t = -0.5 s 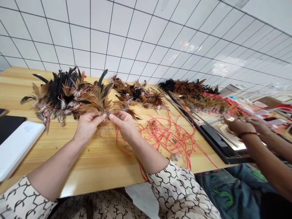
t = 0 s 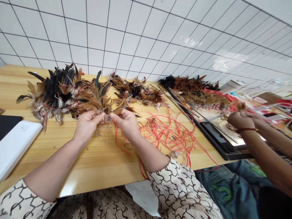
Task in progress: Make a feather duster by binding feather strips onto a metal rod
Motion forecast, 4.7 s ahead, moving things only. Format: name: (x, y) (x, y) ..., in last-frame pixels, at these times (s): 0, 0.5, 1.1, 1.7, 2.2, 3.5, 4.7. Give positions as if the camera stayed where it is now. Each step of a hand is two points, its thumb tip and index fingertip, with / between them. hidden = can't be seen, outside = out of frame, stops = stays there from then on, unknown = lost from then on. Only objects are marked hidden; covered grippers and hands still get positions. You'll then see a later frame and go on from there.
brown and dark green feather bunch: (100, 101) (104, 104) (105, 104) (109, 105) (112, 107) (101, 102) (99, 101)
left hand: (110, 113)/(106, 115) (112, 116)/(109, 115) (110, 117)/(107, 117) (111, 120)/(110, 123) (108, 121)/(107, 123) (105, 114)/(104, 116) (104, 112)/(102, 113)
right hand: (108, 114)/(111, 115) (105, 114)/(108, 116) (106, 116)/(107, 118) (106, 114)/(111, 119) (107, 113)/(110, 117) (117, 88)/(117, 92) (129, 82)/(133, 83)

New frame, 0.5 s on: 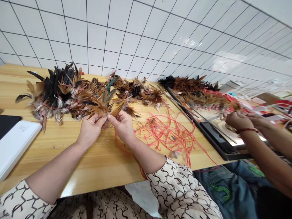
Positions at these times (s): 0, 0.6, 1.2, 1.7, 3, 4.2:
brown and dark green feather bunch: (104, 104) (105, 104) (109, 105) (112, 107) (101, 102) (99, 101)
left hand: (112, 116)/(109, 116) (110, 117)/(107, 117) (110, 121)/(110, 123) (108, 121)/(107, 123) (105, 115)/(104, 116) (104, 112)/(102, 113)
right hand: (105, 115)/(108, 116) (106, 116)/(107, 118) (106, 115)/(111, 119) (107, 113)/(110, 118) (117, 88)/(117, 92) (128, 82)/(133, 83)

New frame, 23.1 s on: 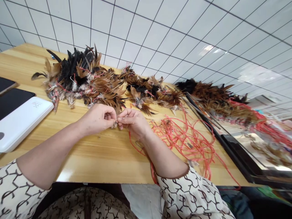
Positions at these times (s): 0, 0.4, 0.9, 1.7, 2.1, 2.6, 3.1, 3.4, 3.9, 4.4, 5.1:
left hand: (113, 121)/(114, 124) (111, 122)/(113, 127) (114, 123)/(112, 125) (111, 123)/(112, 129) (111, 119)/(115, 117) (113, 121)/(116, 122) (114, 121)/(115, 120) (112, 119)/(114, 118) (107, 118)/(110, 119) (111, 117)/(115, 116) (114, 120)/(114, 120)
right hand: (115, 119)/(120, 118) (116, 122)/(119, 119) (115, 122)/(119, 119) (115, 123)/(119, 119) (115, 121)/(118, 121) (119, 120)/(115, 125) (119, 118)/(116, 123) (120, 117)/(117, 122) (124, 116)/(124, 121) (122, 116)/(122, 122) (121, 118)/(119, 124)

